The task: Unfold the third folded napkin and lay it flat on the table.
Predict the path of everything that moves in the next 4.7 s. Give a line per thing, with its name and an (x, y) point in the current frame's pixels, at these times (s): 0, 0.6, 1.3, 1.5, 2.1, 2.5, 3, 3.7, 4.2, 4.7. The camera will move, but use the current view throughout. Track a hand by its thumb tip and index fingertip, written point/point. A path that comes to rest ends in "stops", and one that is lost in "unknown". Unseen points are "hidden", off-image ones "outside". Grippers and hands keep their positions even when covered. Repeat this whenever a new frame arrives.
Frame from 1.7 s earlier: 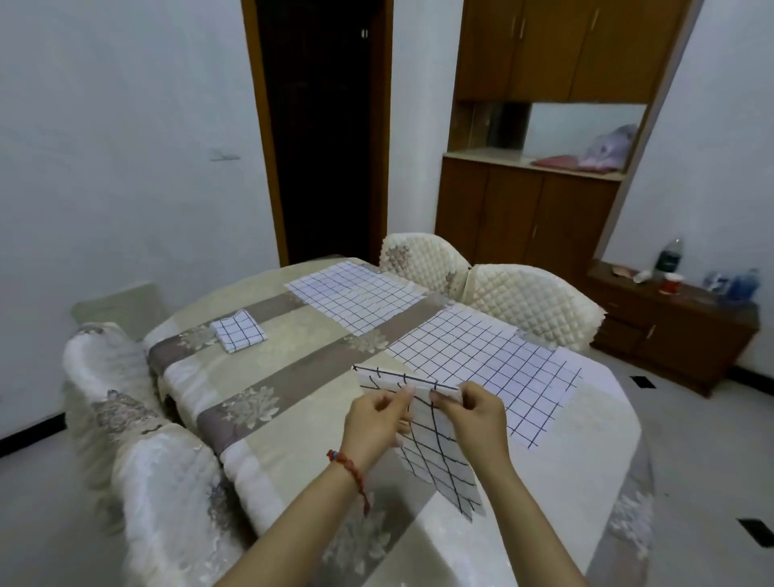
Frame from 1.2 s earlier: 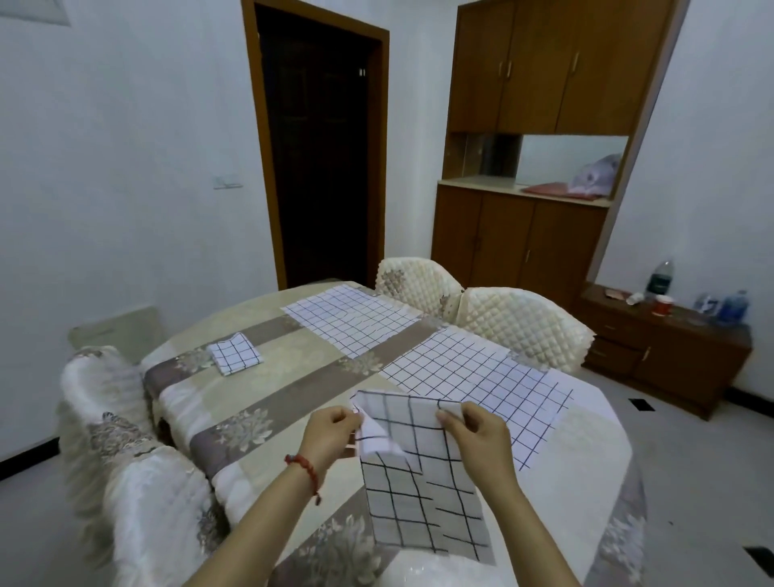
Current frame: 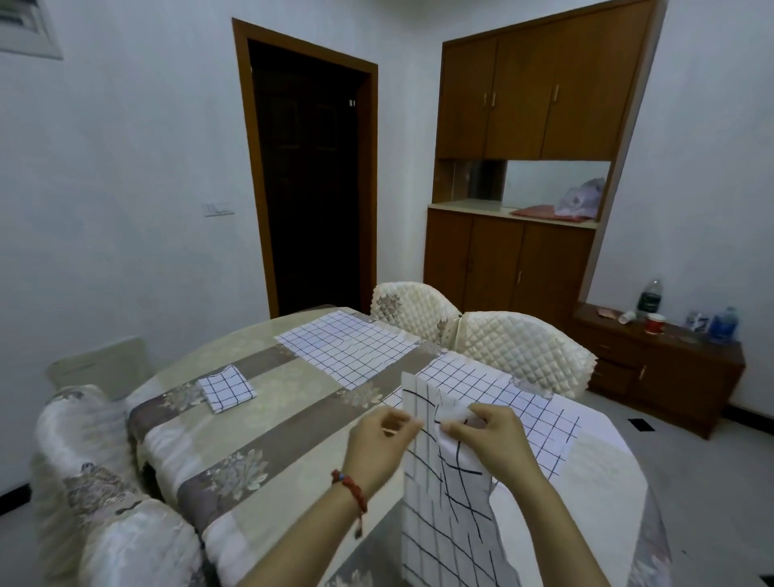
white grid-pattern napkin: (447, 490) (423, 489) (358, 413) (357, 406) (364, 490) (362, 502) (371, 512) stops
left hand: (420, 415)/(413, 420) (373, 438)/(376, 450) (299, 329)/(301, 329) (299, 334)/(298, 333) (267, 464)/(267, 459) (276, 457)/(278, 461) (313, 449)/(302, 447) (279, 467)/(279, 461) (343, 514)/(358, 496) (367, 517)/(381, 513)
right hand: (441, 424)/(475, 438) (422, 440)/(446, 448) (479, 372)/(483, 373) (463, 397)/(479, 403) outside (411, 584)/outside (407, 547)/(445, 546) (399, 555)/(442, 554) (364, 534)/(390, 523) (364, 536)/(389, 522)

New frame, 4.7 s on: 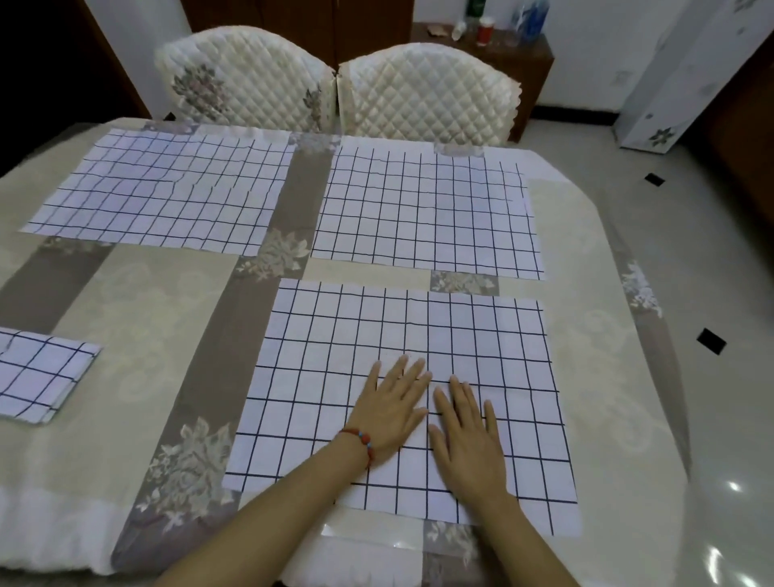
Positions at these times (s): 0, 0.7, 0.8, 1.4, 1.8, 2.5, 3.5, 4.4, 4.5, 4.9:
white grid-pattern napkin: (405, 393) (405, 393) (405, 393) (405, 393) (405, 393) (408, 391) (425, 395) (418, 367) stops
left hand: (420, 397)/(415, 376) (422, 400)/(412, 367) (422, 401)/(412, 372) (423, 401)/(413, 365) (422, 404)/(412, 367) (273, 378)/(254, 376) (285, 377)/(280, 379) (265, 400)/(260, 406) (254, 418)/(250, 434) (166, 458)/(167, 430)
right hand: (434, 419)/(441, 384) (450, 418)/(453, 382) (500, 397)/(516, 368) (494, 321)/(509, 302) (496, 418)/(513, 389) (547, 424)/(566, 423) (562, 415)/(575, 410) (511, 421)/(525, 396) (484, 426)/(491, 402) (299, 455)/(306, 443)

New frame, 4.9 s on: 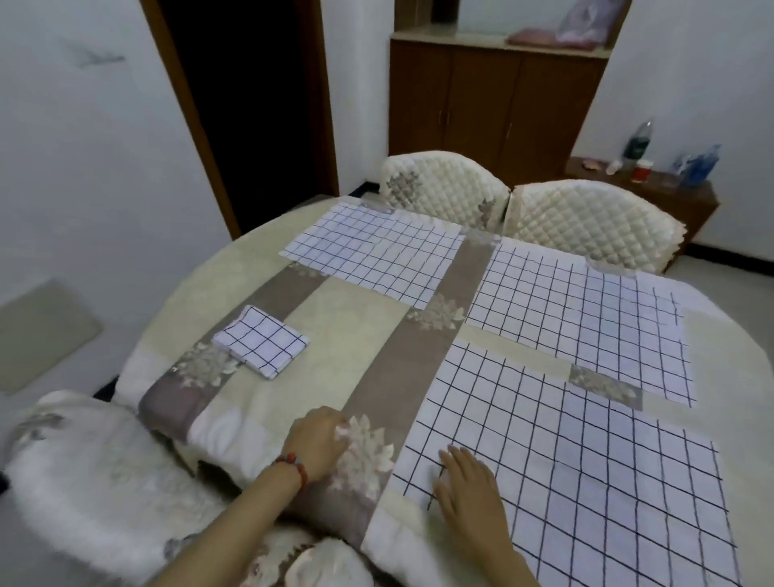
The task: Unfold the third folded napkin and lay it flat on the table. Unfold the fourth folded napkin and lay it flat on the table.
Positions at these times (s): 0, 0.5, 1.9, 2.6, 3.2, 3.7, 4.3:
white grid-pattern napkin: (260, 340) (260, 340) (267, 334) (256, 325) (269, 319) (273, 316) (266, 350)
left hand: (348, 430)/(348, 411) (239, 360)/(247, 340) (244, 291)/(252, 297) (200, 258)/(201, 273) (234, 240)/(231, 244) (225, 233)/(221, 241) (252, 268)/(248, 278)
right hand: (446, 467)/(444, 464) (302, 398)/(311, 401) (224, 313)/(236, 282) (287, 279)/(272, 276) (284, 277)/(287, 283) (287, 260)/(282, 267) (235, 281)/(255, 284)

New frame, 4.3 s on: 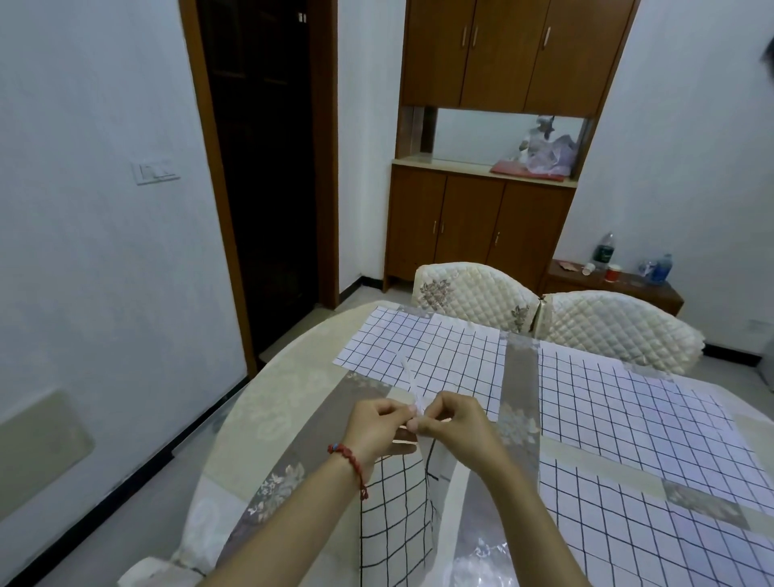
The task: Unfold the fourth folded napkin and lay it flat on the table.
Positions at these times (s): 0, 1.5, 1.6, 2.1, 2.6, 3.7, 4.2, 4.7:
white grid-pattern napkin: (405, 490) (414, 407) (412, 427) (399, 470) (396, 465) (375, 470) (359, 462) (359, 462)
left hand: (413, 405)/(419, 418) (291, 380)/(295, 385) (288, 417)/(296, 420) (280, 483)/(283, 490) (301, 455)/(277, 450) (259, 455)/(256, 451) (272, 453)/(269, 444) (360, 479)/(358, 464)
right hand: (403, 421)/(426, 424) (530, 454)/(526, 448) (516, 495)/(512, 488) (473, 543)/(475, 548) (448, 506)/(458, 487) (428, 523)/(438, 501) (420, 518)/(430, 500) (420, 516)/(433, 498)

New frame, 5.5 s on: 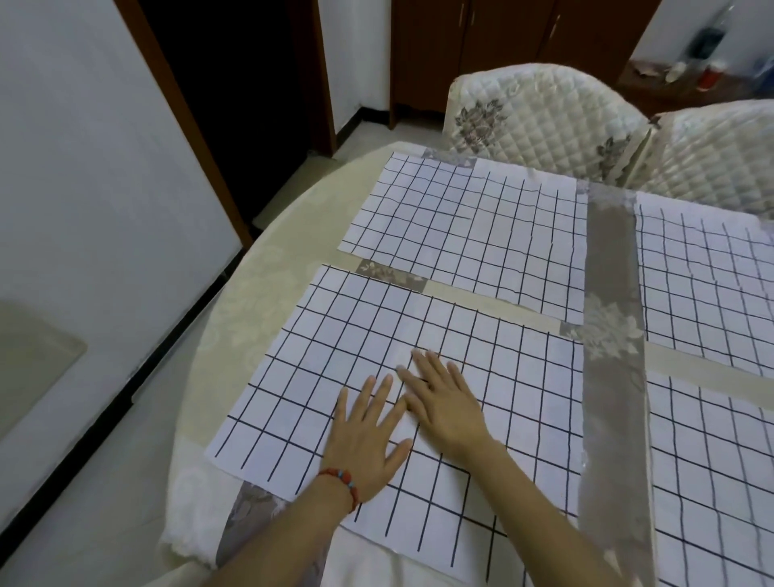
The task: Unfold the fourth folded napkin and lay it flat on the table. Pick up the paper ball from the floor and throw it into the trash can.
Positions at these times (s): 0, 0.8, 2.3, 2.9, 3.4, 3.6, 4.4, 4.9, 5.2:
left hand: (407, 431)/(399, 392) (365, 411)/(349, 372) outside outside outside outside outside outside outside
right hand: (410, 388)/(405, 355) (449, 441)/(465, 402) outside outside outside outside outside outside outside

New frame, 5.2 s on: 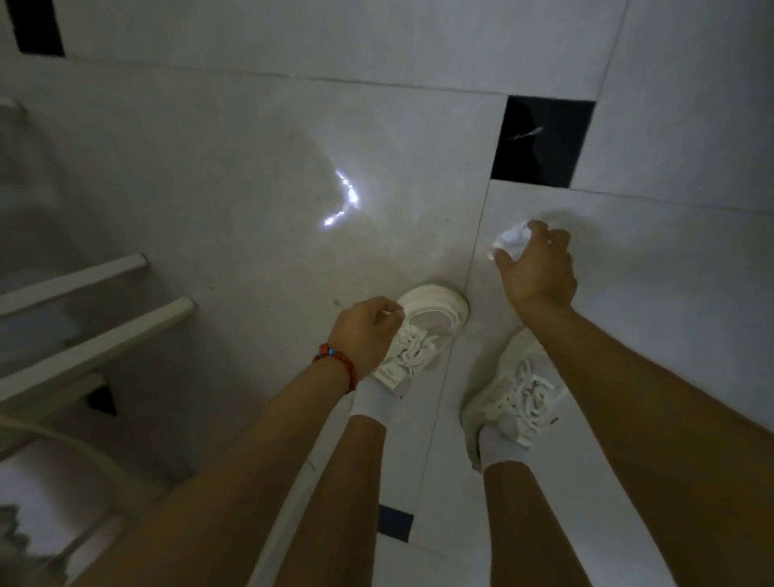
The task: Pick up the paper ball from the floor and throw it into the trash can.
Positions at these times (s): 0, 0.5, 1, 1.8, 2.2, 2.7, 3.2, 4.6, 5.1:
crumpled white paper ball: (512, 241) (536, 260) outside hidden hidden hidden outside outside (302, 583)
left hand: (396, 310)/(397, 313) (404, 336)/(405, 336) (303, 360)/(345, 336) unknown
right hand: (496, 247)/(527, 225) (532, 258)/(542, 252) outside unknown

